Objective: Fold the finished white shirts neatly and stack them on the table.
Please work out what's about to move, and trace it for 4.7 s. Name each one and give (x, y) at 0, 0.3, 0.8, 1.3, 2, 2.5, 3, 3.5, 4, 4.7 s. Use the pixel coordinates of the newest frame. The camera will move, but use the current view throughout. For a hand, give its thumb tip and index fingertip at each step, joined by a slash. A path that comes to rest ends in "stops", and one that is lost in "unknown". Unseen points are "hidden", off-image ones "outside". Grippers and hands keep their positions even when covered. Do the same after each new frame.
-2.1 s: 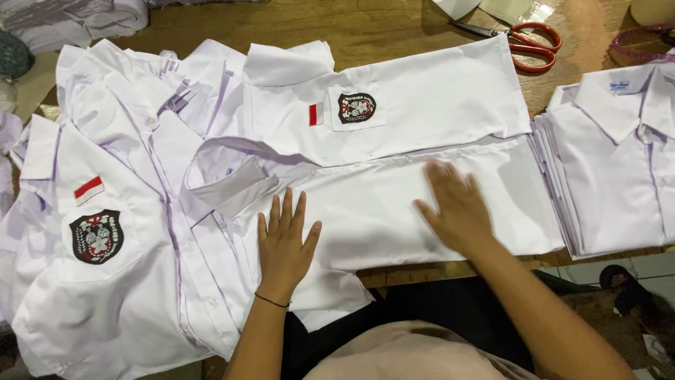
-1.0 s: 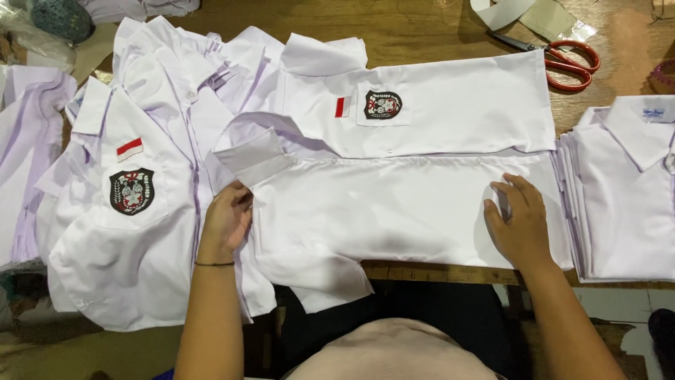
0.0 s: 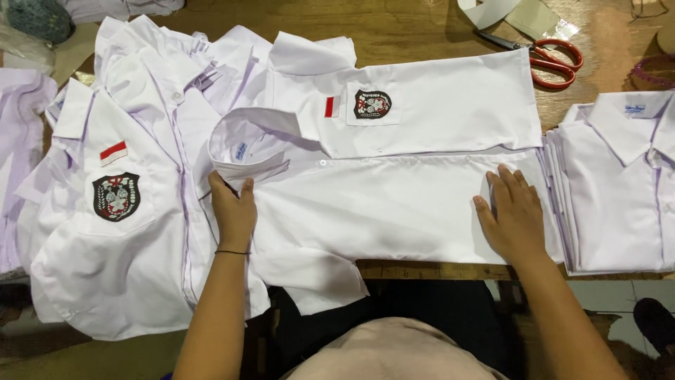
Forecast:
left hand: (247, 180)/(221, 170) (257, 196)/(207, 171) (358, 201)/(352, 172) (324, 207)/(313, 175) (381, 207)/(379, 176) (318, 209)/(303, 180) stops
right hand: (476, 199)/(488, 176) (385, 205)/(386, 177) (369, 209)/(376, 175) (484, 198)/(500, 166) (385, 203)/(384, 176) (482, 200)/(500, 172) (354, 211)/(363, 175) (419, 208)/(433, 175) (458, 202)/(480, 170) (404, 211)/(416, 176)

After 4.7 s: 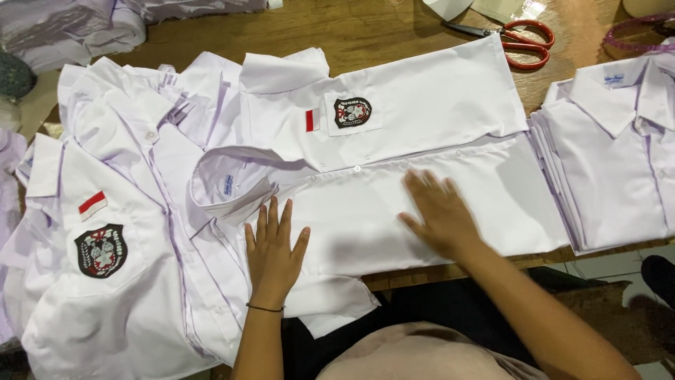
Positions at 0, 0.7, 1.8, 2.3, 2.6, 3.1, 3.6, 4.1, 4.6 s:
left hand: (307, 228)/(289, 202) (307, 229)/(289, 202) (307, 229)/(289, 202) (307, 228)/(289, 202) (307, 229)/(289, 202) (307, 228)/(289, 202) (307, 229)/(289, 202) (305, 232)/(288, 202) (371, 218)/(368, 185)
right hand: (400, 215)/(407, 178) (397, 216)/(404, 177) (438, 208)/(455, 169) (370, 225)/(375, 186) (457, 199)/(471, 164) (403, 214)/(413, 176) (373, 230)/(374, 193) (478, 193)/(493, 158) (369, 222)/(364, 190)

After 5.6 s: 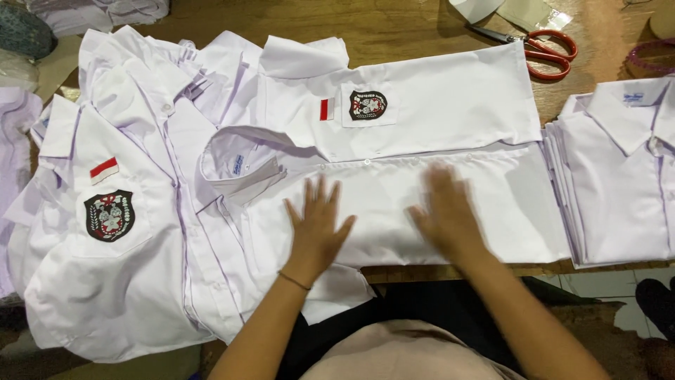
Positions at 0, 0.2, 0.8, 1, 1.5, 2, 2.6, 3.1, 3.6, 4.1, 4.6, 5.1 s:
left hand: (353, 215)/(335, 183) (365, 209)/(361, 181) (312, 214)/(300, 187) (312, 216)/(300, 186) (313, 214)/(301, 187) (312, 216)/(300, 188) (314, 215)/(301, 187) (312, 217)/(301, 189) (311, 218)/(300, 187) (311, 218)/(300, 187) (310, 218)/(299, 188) (394, 220)/(379, 180)
right hand: (414, 205)/(428, 170) (368, 216)/(368, 186) (471, 202)/(490, 171) (475, 196)/(494, 165) (336, 226)/(339, 190) (481, 198)/(501, 166) (342, 225)/(348, 189) (436, 211)/(449, 177) (436, 206)/(451, 173) (357, 226)/(359, 188) (466, 205)/(481, 169) (483, 202)/(500, 169)

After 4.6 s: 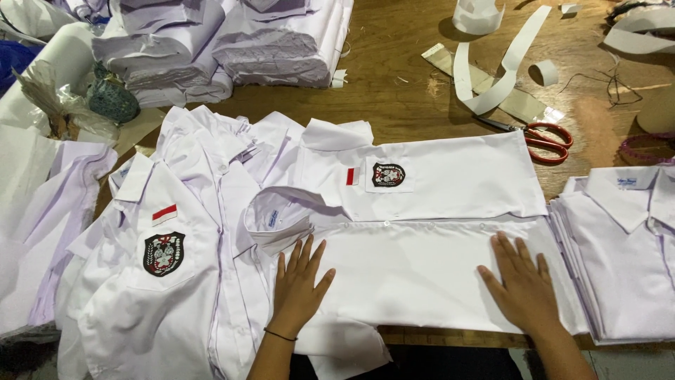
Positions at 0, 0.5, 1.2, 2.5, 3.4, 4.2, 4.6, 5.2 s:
left hand: (332, 271)/(324, 242) (411, 278)/(397, 239) (393, 282)/(387, 249) (331, 275)/(323, 246) stops
right hand: (480, 269)/(493, 236) (497, 268)/(511, 237) (498, 269)/(509, 238) (433, 288)/(438, 251) (410, 284)/(414, 248) (491, 270)/(507, 238) (415, 280)/(419, 244) (502, 276)/(514, 242)

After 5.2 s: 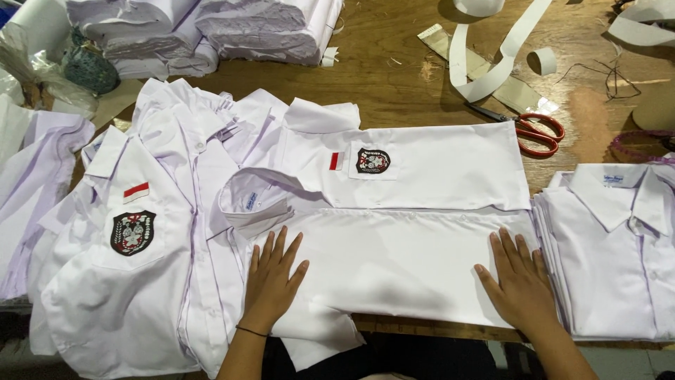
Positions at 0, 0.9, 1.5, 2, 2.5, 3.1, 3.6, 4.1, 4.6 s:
left hand: (305, 264)/(300, 235) (305, 263)/(300, 232) (305, 263)/(300, 233) (308, 260)/(302, 236) (307, 262)/(301, 237) (378, 246)/(362, 214) (390, 221)/(375, 192) (393, 215)/(373, 189) (390, 212)/(373, 190)
right hand: (479, 269)/(493, 236) (437, 260)/(450, 225) (387, 265)/(398, 228) (415, 266)/(426, 234) (458, 250)/(483, 221) (365, 247)/(371, 214) (391, 217)/(400, 192) (406, 216)/(416, 191) (499, 215)/(498, 202)

